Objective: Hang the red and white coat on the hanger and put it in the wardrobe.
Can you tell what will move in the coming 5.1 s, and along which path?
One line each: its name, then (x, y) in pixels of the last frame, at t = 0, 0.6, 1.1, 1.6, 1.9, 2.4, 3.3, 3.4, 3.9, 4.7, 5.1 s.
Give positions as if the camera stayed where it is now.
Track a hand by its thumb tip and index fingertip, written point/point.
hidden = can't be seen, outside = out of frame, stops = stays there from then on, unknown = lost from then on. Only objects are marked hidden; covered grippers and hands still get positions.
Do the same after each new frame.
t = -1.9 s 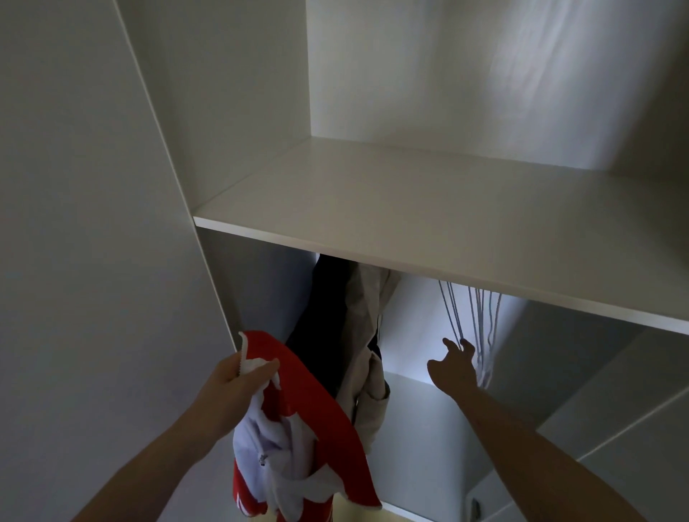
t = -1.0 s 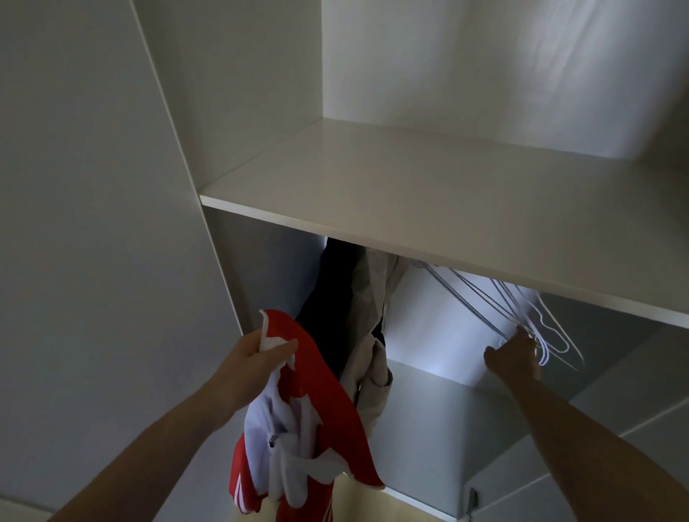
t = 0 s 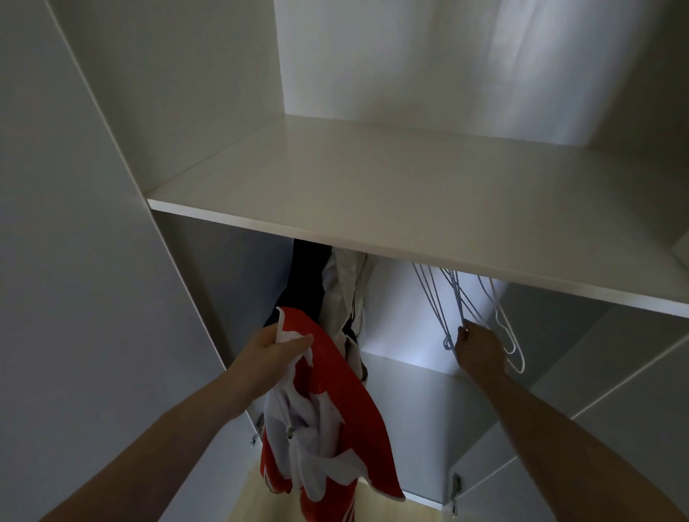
red and white jacket: (323, 414) (323, 428) (318, 433) (307, 440) (291, 450) (258, 479) outside outside outside outside outside
white wire hanger: hidden hidden hidden (426, 299) (426, 290) (396, 333) outside outside outside outside outside
bunch of wire hangers: (465, 307) (452, 306) (450, 305) (426, 296) stops
left hand: (308, 337)/(312, 349) (325, 346)/(328, 358) (317, 352)/(323, 364) (308, 357)/(314, 368) (293, 368)/(298, 379) (245, 402)/(237, 421) (190, 415)/(200, 403) (187, 411)/(197, 406) (191, 391)/(190, 403) (134, 471)/(104, 519) outside
right hand: (467, 328)/(464, 328) (476, 337)/(473, 321) (471, 329)/(470, 327) (452, 315)/(443, 327) (450, 307)/(443, 314) (436, 383)/(427, 392) outside outside outside outside outside

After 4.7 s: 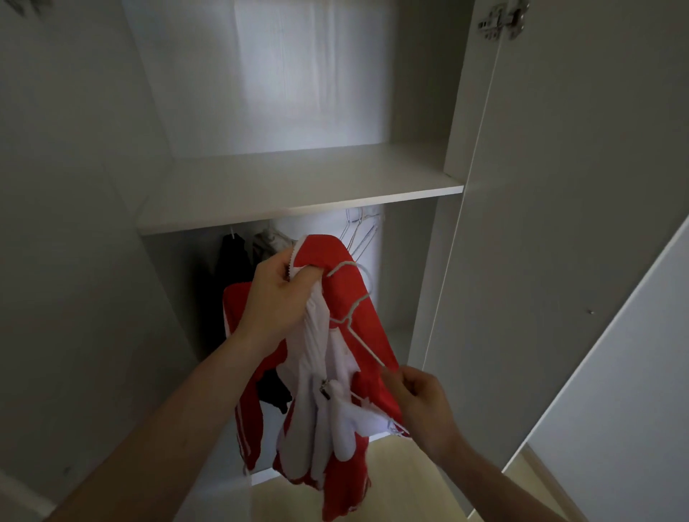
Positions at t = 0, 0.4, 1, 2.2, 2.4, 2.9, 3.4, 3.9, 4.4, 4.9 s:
red and white jacket: (321, 371) (321, 371) (303, 365) (340, 371) (339, 363) (343, 365) (329, 371) (321, 370) (330, 360) (343, 380)
white wire hanger: (355, 344) (398, 336) (375, 306) (349, 251) (371, 259) (404, 265) (381, 275) (375, 277) (384, 266) (363, 266)
left hand: (321, 260)/(333, 255) (370, 377)/(372, 363) (306, 265)/(294, 269) (298, 268)/(301, 280) (310, 266)/(313, 278) (316, 330)/(318, 321) (354, 422)/(350, 420) (360, 406)/(357, 413) (351, 401)/(350, 408) (325, 357)/(329, 364)
right hand: (380, 368)/(388, 400) (395, 359)/(402, 401) (397, 405)/(431, 362) (370, 337)/(362, 318) (401, 307)/(411, 273) (408, 301)/(403, 304) (389, 310)/(380, 310) (385, 308)/(377, 308) (394, 296)/(394, 285) (392, 324)/(401, 316)

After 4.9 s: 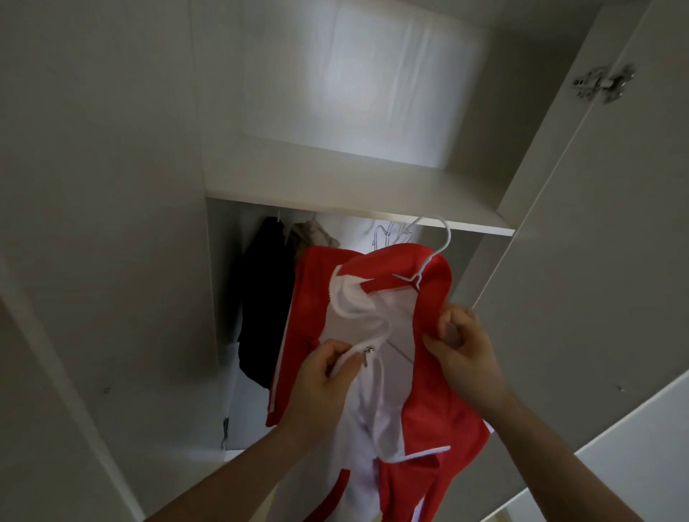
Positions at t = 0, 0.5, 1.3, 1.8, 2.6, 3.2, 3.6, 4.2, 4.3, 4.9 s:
red and white jacket: (371, 382) (372, 392) (365, 398) (365, 415) (370, 424) (395, 427) (388, 427) (371, 410) (382, 412) (410, 374)
white wire hanger: (417, 280) (392, 283) (384, 291) (387, 303) (386, 311) (394, 307) (382, 315) (397, 308) (397, 310) (411, 280)
left hand: (359, 356)/(361, 363) (355, 339)/(367, 334) (352, 366)/(353, 386) (321, 407)/(316, 422) (377, 374)/(366, 389) (332, 431)/(317, 440) (361, 342)/(360, 316) (378, 328)/(373, 333) (377, 330)/(374, 326) (337, 197)/(330, 181)
right hand: (429, 343)/(443, 338) (379, 341)/(385, 339) (395, 341)/(392, 346) (394, 347)/(392, 352) (391, 352)/(393, 368) (412, 338)/(413, 350) (405, 346)/(411, 359) (468, 394)/(484, 420) (470, 394)/(482, 418) (451, 360)/(443, 380)

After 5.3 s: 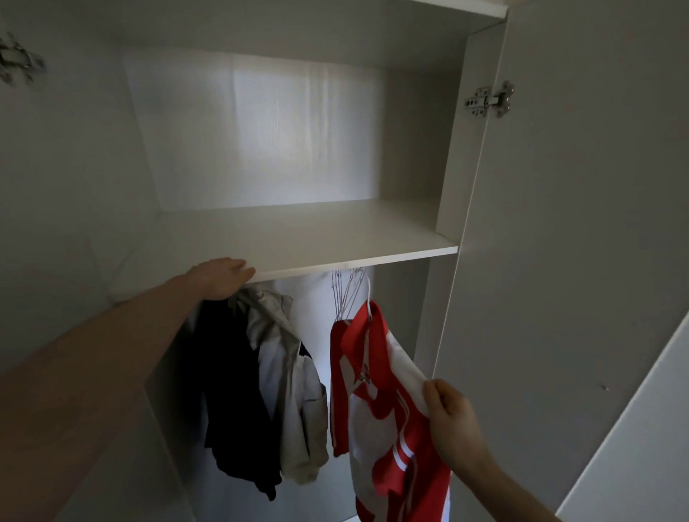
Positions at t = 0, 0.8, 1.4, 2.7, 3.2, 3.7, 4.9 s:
red and white jacket: (388, 420) (349, 412) (346, 371) (316, 365) (314, 369) (333, 357) (333, 357)
white wire hanger: (369, 307) (334, 311) hidden hidden hidden hidden hidden
left hand: (249, 269)/(241, 260) (244, 270)/(240, 260) (245, 272)/(239, 259) (243, 272)/(240, 259) (245, 271)/(242, 258) (252, 287)/(249, 272) (353, 305)/(350, 313)
right hand: (426, 386)/(422, 411) (379, 370)/(372, 390) (353, 314)/(346, 327) (311, 324)/(311, 333) (321, 348)/(324, 346) (349, 341)/(346, 329) (376, 327)/(379, 319)

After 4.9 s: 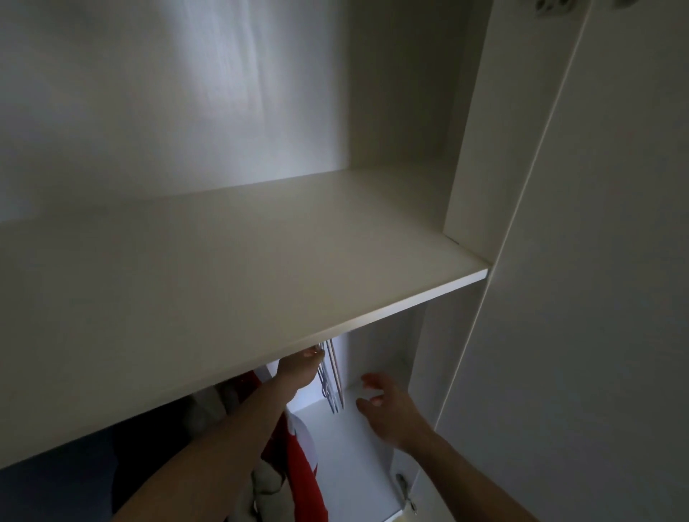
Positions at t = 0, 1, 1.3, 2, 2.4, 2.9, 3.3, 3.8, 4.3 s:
white wire hanger: (325, 379) (311, 405) (306, 413) (334, 406) (339, 469) outside outside outside hidden
bunch of wire hangers: (335, 375) (315, 372) (326, 367) (353, 353) (362, 360) (363, 355) (363, 355) (363, 355) hidden
right hand: (358, 398)/(362, 376) (309, 384)/(323, 368) (340, 370)/(341, 372) (370, 363)/(376, 366) (387, 384)/(395, 356) outside/(450, 516) outside outside unknown

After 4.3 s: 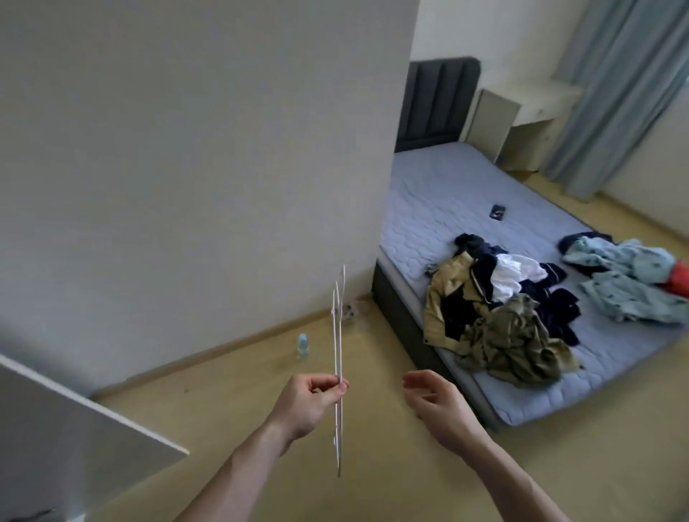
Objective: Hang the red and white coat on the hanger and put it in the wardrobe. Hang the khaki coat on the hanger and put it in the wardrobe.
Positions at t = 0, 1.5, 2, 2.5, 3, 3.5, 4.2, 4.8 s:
white wire hanger: (339, 366) (619, 287) (625, 279) (590, 302) (604, 280) (569, 249) (577, 158) (587, 204)
khaki coat: (517, 342) (517, 342) (517, 342) (513, 346) (523, 333) (529, 282) (504, 257) (541, 279)
left hand: (345, 386)/(348, 388) (546, 289)/(548, 290) (554, 292)/(550, 291) (537, 312)/(523, 310) (537, 298)/(535, 299) (554, 228)/(562, 220) (478, 235)/(481, 211) (571, 206)/(574, 197)
right hand: (404, 391)/(400, 380) (652, 299)/(656, 314) (654, 293)/(645, 298) (617, 325)/(604, 317) (623, 309)/(632, 307) (568, 271)/(574, 267) (585, 199)/(595, 190) (611, 246)/(619, 234)

